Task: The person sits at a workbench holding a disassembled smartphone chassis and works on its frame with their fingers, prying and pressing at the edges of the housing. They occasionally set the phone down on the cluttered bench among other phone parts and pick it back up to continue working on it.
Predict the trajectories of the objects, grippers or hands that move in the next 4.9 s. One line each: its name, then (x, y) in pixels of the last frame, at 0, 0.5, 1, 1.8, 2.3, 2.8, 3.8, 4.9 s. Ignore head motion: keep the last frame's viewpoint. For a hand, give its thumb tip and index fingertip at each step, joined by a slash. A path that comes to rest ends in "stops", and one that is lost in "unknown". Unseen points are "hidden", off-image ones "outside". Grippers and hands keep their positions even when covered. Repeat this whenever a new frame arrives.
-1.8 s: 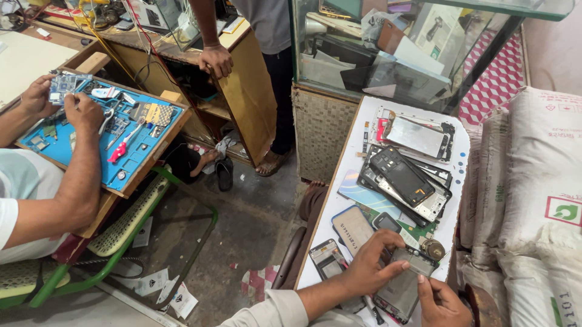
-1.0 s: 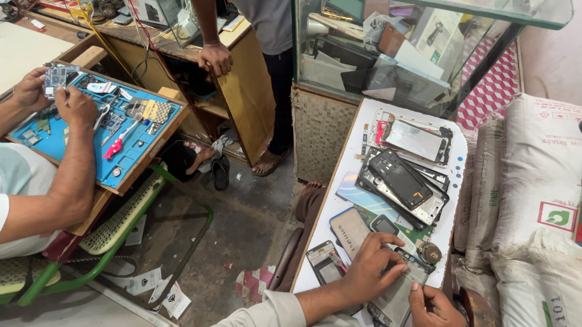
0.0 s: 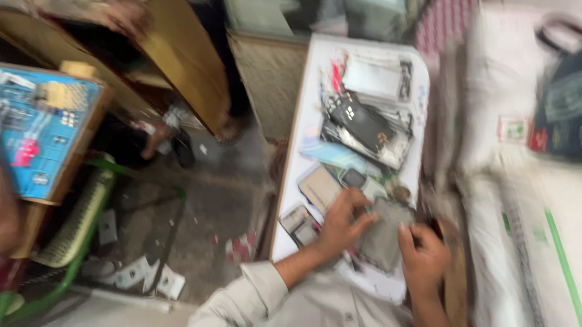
gray smartphone chassis: (384, 235) (382, 241) (373, 244) (372, 239) (395, 223) (437, 216) (442, 212) (451, 211)
left hand: (376, 217)/(369, 203) (376, 225)/(371, 212) (374, 222)/(370, 213) (370, 211)/(366, 207) (371, 210)/(368, 207) (327, 190)/(331, 196) (232, 287)/(236, 263) (259, 288)/(245, 257)
right hand: (402, 227)/(407, 229) (394, 239)/(398, 246) (381, 242)/(390, 249) (381, 231)/(389, 236) (406, 211)/(413, 216) (456, 190)/(452, 206) (459, 194)/(439, 175) (471, 186)/(450, 170)

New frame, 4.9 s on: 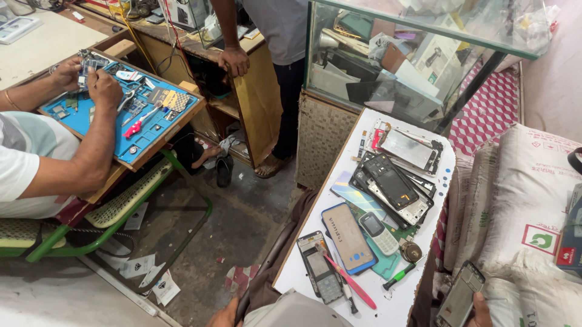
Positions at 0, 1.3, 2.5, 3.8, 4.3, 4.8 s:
right hand: (483, 275)/(465, 256) (473, 284)/(460, 269) stops

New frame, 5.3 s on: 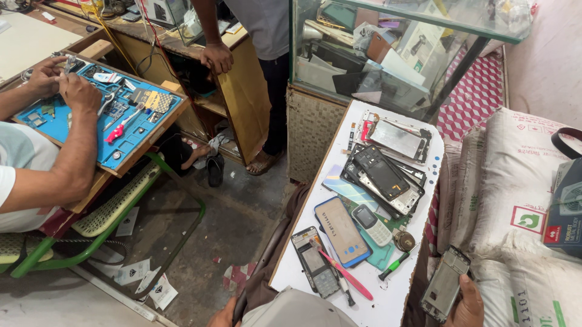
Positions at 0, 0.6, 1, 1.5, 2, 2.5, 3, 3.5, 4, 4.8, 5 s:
gray smartphone chassis: (446, 283) (445, 284) (445, 284) (445, 283) (445, 284) (432, 293) (374, 291) (362, 278) (371, 258) (362, 252) (363, 252)
left hand: (250, 310)/(249, 276) (248, 311)/(245, 275) (249, 310)/(249, 277) (249, 310)/(247, 275) (251, 315)/(245, 275) (239, 285)/(227, 284) (360, 268)/(368, 257) (352, 261)/(352, 261) (348, 259)/(346, 240) (342, 249)/(352, 235) (343, 247)/(354, 235)
right hand: (464, 269)/(451, 256) (464, 269)/(451, 255) (465, 268)/(451, 254) (465, 268)/(451, 253) (464, 270)/(451, 257) (447, 277)/(435, 269) (388, 283)/(389, 285) (411, 269)/(399, 265) (388, 252)/(377, 255) (399, 253)/(402, 253) (395, 254)/(399, 253)

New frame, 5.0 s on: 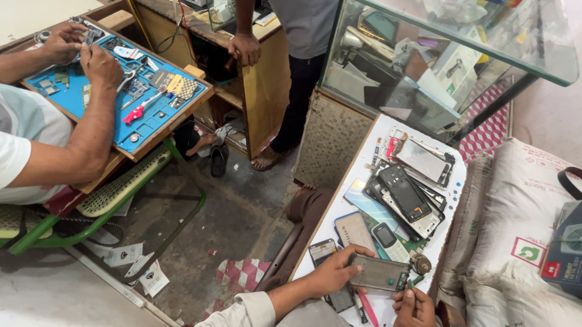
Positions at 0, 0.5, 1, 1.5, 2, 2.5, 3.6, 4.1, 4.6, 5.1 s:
gray smartphone chassis: (378, 273) (378, 274) (376, 276) (374, 277) (373, 281) (373, 285) (373, 288) (375, 288) (373, 293) (366, 296)
left hand: (361, 267)/(372, 256) (365, 260)/(371, 256) (362, 262)/(370, 257) (362, 267)/(371, 256) (361, 272)/(369, 263) (358, 271)/(366, 267) (354, 265)/(366, 269) (358, 266)/(369, 270) (358, 268)/(369, 275) (359, 271)/(368, 280)
right hand: (411, 280)/(413, 278) (409, 282)/(407, 280) (406, 289)/(405, 285) (401, 298)/(400, 294) (399, 300)/(400, 292) (384, 298)/(389, 291) (374, 290)/(375, 280) (378, 290)/(379, 283) (376, 289)/(378, 284) (371, 294)/(368, 286)

